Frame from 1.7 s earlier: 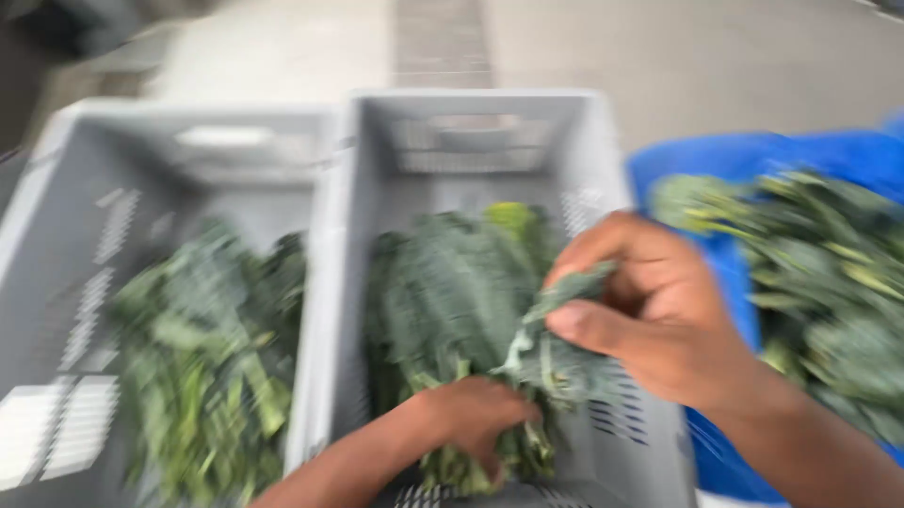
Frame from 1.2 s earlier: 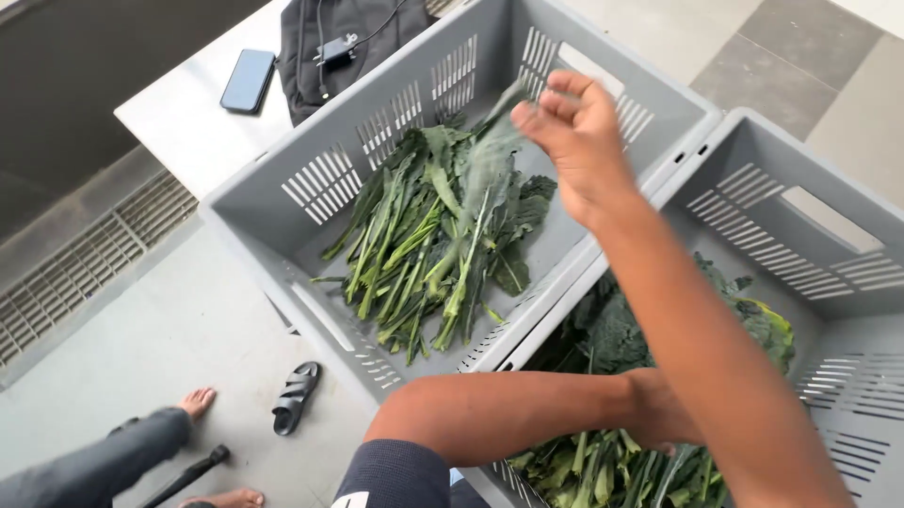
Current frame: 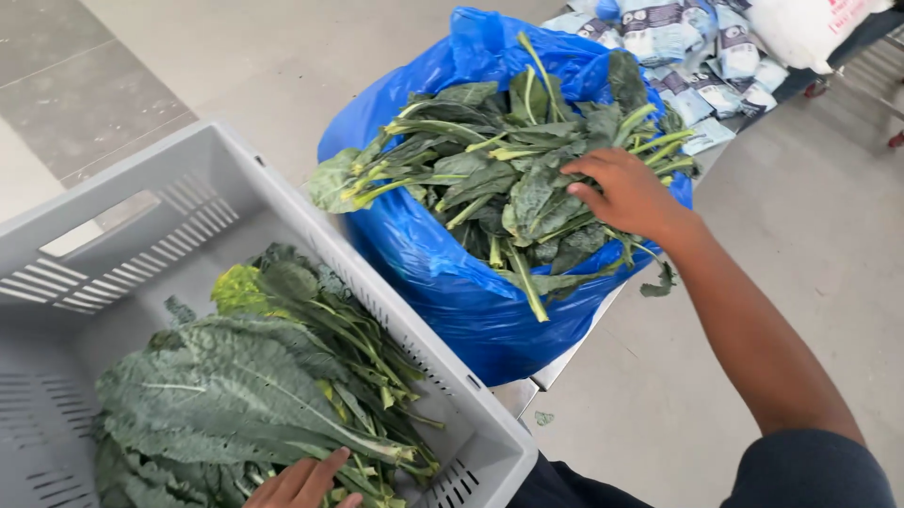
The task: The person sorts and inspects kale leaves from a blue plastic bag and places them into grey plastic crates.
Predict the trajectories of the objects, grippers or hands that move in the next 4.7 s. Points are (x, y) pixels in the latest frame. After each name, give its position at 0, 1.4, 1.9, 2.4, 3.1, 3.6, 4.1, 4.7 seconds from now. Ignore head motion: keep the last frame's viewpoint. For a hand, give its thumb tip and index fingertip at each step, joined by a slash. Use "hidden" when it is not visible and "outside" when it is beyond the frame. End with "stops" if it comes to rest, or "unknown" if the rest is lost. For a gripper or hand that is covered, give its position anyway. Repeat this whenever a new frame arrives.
long curved kale leaf with thick stem: hidden (632, 96) (526, 144) (430, 124) stops
broad pale kale leaf with holes: (540, 200) (540, 200) (540, 200) (535, 201) (619, 41) (553, 66) (484, 195) (478, 193)
left hand: (350, 494)/(345, 448) (360, 493)/(349, 440) (360, 492)/(350, 440) (364, 492)/(353, 441) (370, 488)/(360, 438) stops
right hand: (572, 196)/(564, 175) (681, 42)/(676, 46) (582, 143)/(617, 120) (560, 220)/(547, 201) outside/(671, 8) (588, 37)/(597, 36) (544, 200)/(526, 150) (663, 19)/(672, 21)

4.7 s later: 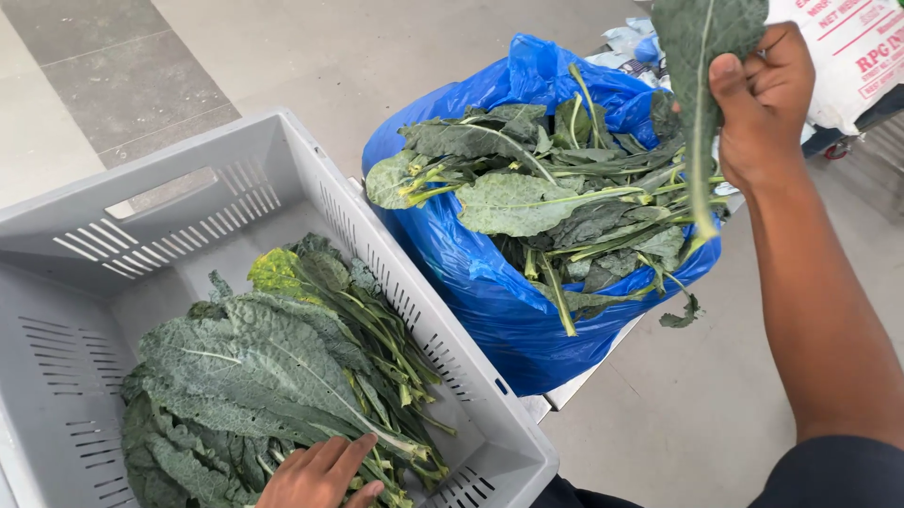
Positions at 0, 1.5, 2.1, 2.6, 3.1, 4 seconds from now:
broad pale kale leaf with holes: (516, 205) (531, 199) (642, 63) (583, 98) (657, 67) (213, 414)
large crinkled blue-green kale leaf: (703, 63) (244, 366) stops
thin narrow kale leaf: hidden hidden hidden (520, 104) (521, 160) (521, 160)
right hand: (715, 66)/(721, 69) (577, 218)/(577, 183) (665, 122)/(669, 125) (571, 149)/(567, 141) (644, 106)/(658, 82) (271, 375)/(269, 324)

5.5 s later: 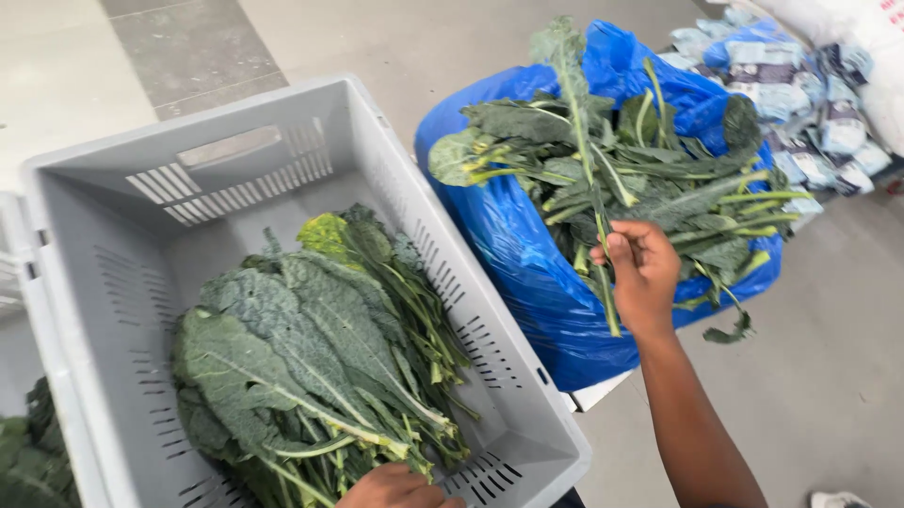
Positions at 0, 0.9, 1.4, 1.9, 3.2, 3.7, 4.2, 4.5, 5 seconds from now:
long curved kale leaf with thick stem: (534, 124) (534, 124) (534, 124) (534, 124) (574, 94) (608, 90) (428, 170) (324, 236) outside
thin narrow kale leaf: (579, 120) outside outside hidden hidden hidden hidden hidden hidden
left hand: outside/(454, 504) (473, 392)/(463, 350) (451, 412)/(439, 389) (414, 455)/(408, 430) (415, 455)/(400, 438) (415, 455)/(402, 437) (412, 450)/(402, 411) (418, 448)/(406, 412) (426, 359)/(420, 333)
right hand: (613, 238)/(612, 228) outside (494, 293)/(490, 285) (647, 317)/(657, 311) (622, 180)/(616, 181) (600, 195)/(595, 200) (506, 319)/(519, 286) (432, 294)/(422, 287) (28, 501)/(46, 496)

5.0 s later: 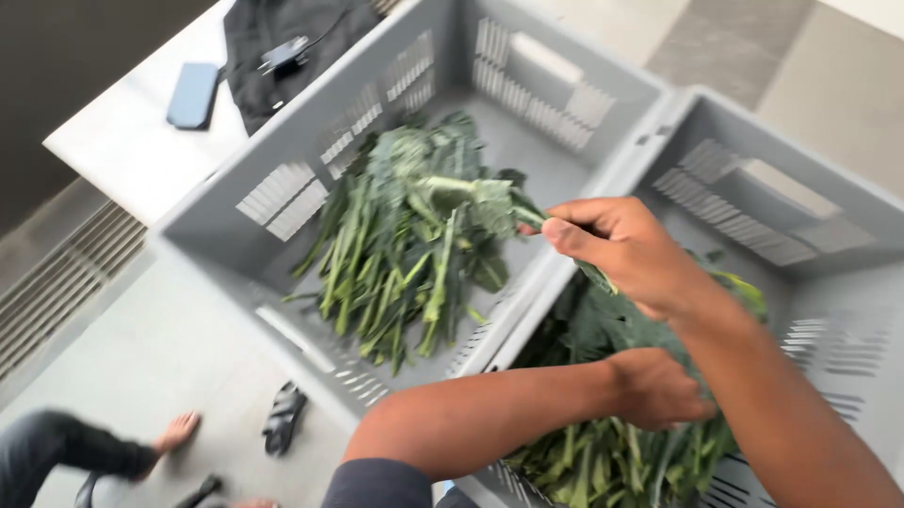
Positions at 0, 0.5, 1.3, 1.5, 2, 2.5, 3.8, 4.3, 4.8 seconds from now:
long curved kale leaf with thick stem: (452, 190) (405, 259) stops
small crinkled kale leaf: hidden hidden hidden hidden hidden hidden (832, 454) (725, 387) (666, 299)
left hand: (675, 429)/(694, 411) (672, 404)/(681, 404) (631, 434)/(651, 409) (602, 427)/(622, 405) (575, 413)/(594, 390) (566, 421)/(587, 400) (689, 435)/(705, 387) (714, 378)/(693, 373) (696, 296)/(698, 245)
right hand: (549, 231)/(530, 232) (573, 190)/(582, 174) outside outside outside outside (829, 476)/(822, 429) (739, 402)/(728, 390) (779, 412)/(809, 393)

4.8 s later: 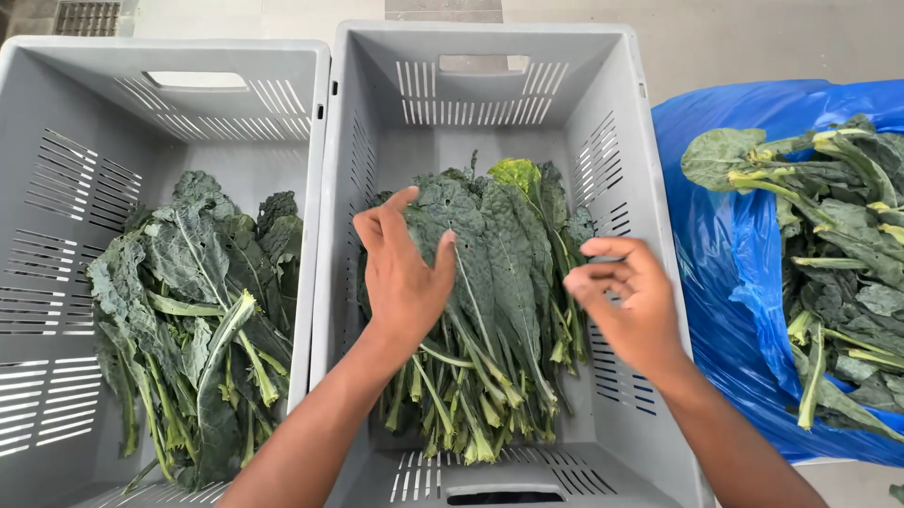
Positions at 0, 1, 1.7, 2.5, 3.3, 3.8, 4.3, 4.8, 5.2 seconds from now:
small crinkled kale leaf: (421, 261) (440, 266) stops
tapered green kale leaf: hidden hidden (855, 247) outside outside outside (814, 166) (376, 171) (88, 270)
left hand: (447, 238)/(412, 196) (499, 308)/(487, 291) (508, 333)/(500, 311) (507, 342)/(503, 320) (513, 349)/(510, 325) (511, 351)/(510, 326) (520, 356)/(519, 334) (517, 297)/(522, 284) (527, 263)/(533, 244)
right hand: (576, 284)/(589, 251) outside (871, 285)/(878, 232) outside outside outside unknown

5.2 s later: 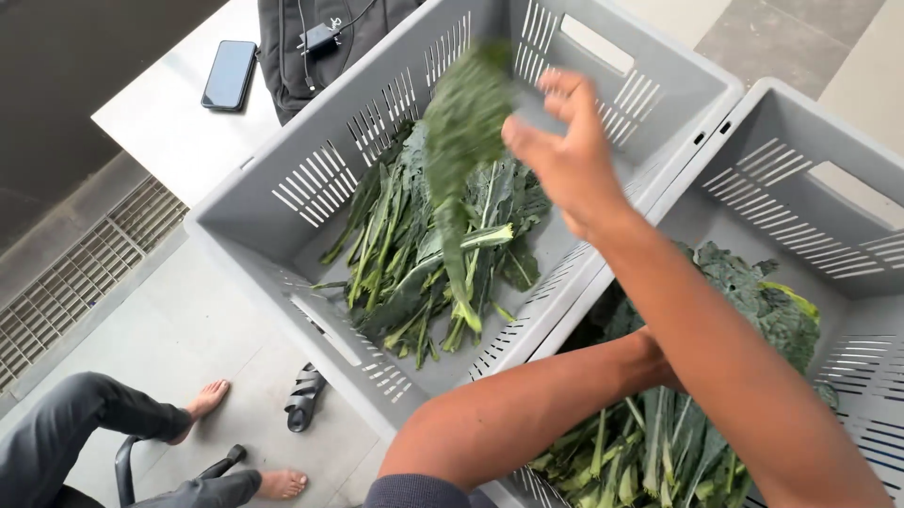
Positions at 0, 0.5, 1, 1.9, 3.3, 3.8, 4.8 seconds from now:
tapered green kale leaf: (463, 141) (435, 186) hidden hidden hidden hidden hidden
small smooth oval kale leaf: hidden hidden hidden outside outside (761, 375) (747, 360)
left hand: (727, 367)/(746, 355) (708, 358)/(719, 328) (708, 381)/(728, 334) outside outside (758, 410)/(790, 389) (704, 466)/(717, 458)
right hand: (517, 122)/(550, 78) (655, 266)/(659, 249) outside outside outside outside outside

